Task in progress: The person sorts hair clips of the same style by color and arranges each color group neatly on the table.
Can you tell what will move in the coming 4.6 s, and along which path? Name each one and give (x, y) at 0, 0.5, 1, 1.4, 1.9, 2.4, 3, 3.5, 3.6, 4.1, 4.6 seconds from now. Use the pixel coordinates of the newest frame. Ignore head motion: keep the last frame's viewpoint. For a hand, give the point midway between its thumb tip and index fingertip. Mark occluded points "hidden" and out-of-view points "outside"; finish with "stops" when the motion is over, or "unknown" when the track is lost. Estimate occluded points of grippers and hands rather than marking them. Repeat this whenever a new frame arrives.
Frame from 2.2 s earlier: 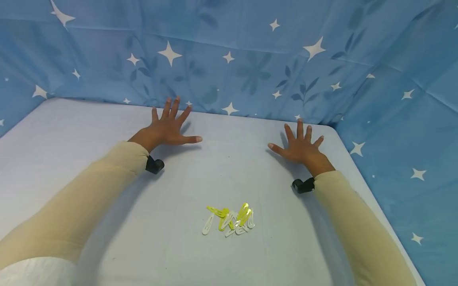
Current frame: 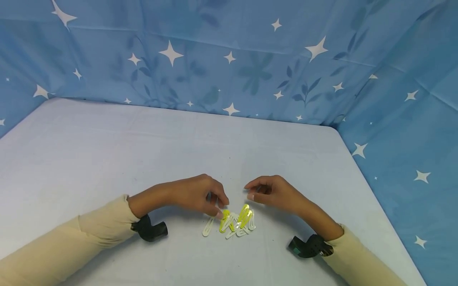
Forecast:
yellow snap hair clip: (217, 213) (218, 213) (222, 215) (223, 214) (224, 210) (220, 201) (225, 182) (223, 166) (222, 163) (222, 151) (222, 145)
yellow snap hair clip: (243, 212) (243, 212) (243, 212) (242, 209) (242, 203) (246, 195) (243, 179) (243, 166) (242, 164) (242, 155) (242, 148)
left hand: (227, 214) (226, 218) (224, 216) (224, 214) (225, 210) (226, 199) (231, 179) (228, 163) (227, 159) (227, 147) (226, 140)
right hand: (251, 194) (249, 208) (249, 212) (248, 210) (247, 204) (249, 196) (246, 179) (246, 164) (245, 163) (245, 154) (246, 143)

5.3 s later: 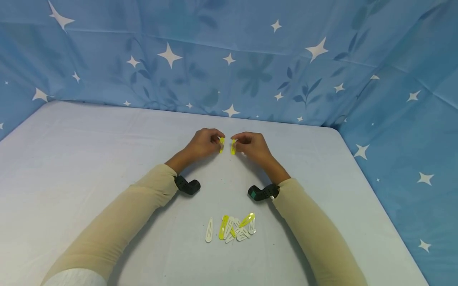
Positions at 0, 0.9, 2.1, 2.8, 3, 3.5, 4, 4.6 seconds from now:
right hand: (237, 142) (234, 143) (237, 142) (242, 151) (243, 154) (237, 165) (234, 182) (228, 200)

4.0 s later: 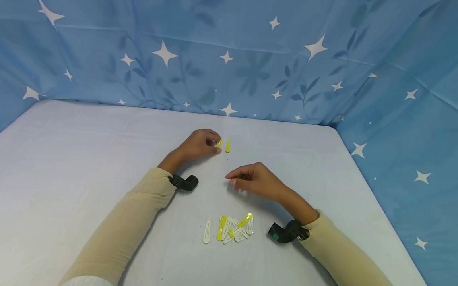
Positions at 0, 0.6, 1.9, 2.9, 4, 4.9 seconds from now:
yellow snap hair clip: (221, 228) (221, 228) (222, 227) (226, 218) (231, 201) (241, 175)
right hand: (232, 182) (226, 201) (218, 225) (227, 218) (232, 197) (243, 171)

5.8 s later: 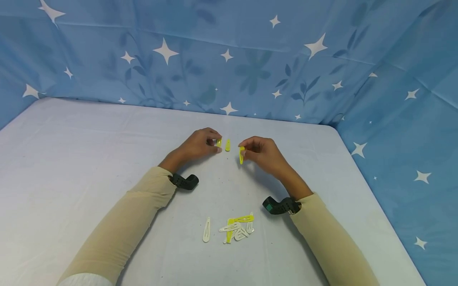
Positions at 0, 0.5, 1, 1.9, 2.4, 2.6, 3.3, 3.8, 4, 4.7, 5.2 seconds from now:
yellow snap hair clip: (242, 156) (241, 149) (238, 147) stops
right hand: (244, 151) (244, 145) (240, 141) (240, 141) (239, 141) (239, 141) (242, 141) (240, 146) (240, 149) (239, 168) (241, 186)

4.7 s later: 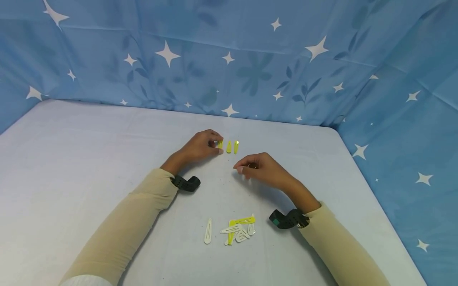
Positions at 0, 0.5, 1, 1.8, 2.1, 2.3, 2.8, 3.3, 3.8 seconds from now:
yellow snap hair clip: (244, 220) (244, 220) (244, 220) (240, 220) (239, 221) (240, 221) (241, 215) (243, 209) (243, 205)
right hand: (240, 170) (242, 188) (243, 210) (244, 222) (244, 223) (245, 222) (243, 216) (243, 207) (243, 202)

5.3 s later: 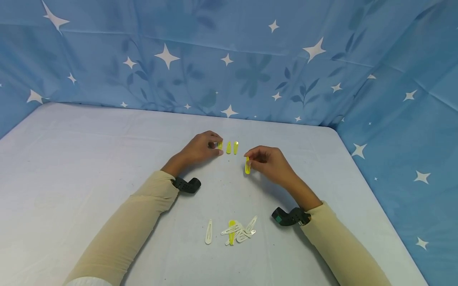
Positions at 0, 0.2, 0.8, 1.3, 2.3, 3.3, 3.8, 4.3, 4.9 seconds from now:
yellow snap hair clip: (248, 165) (248, 162) (249, 153) (247, 152) (244, 148) stops
right hand: (251, 161) (251, 158) (253, 148) (250, 148) (248, 143) (250, 143) (251, 145) (255, 152) (252, 160)

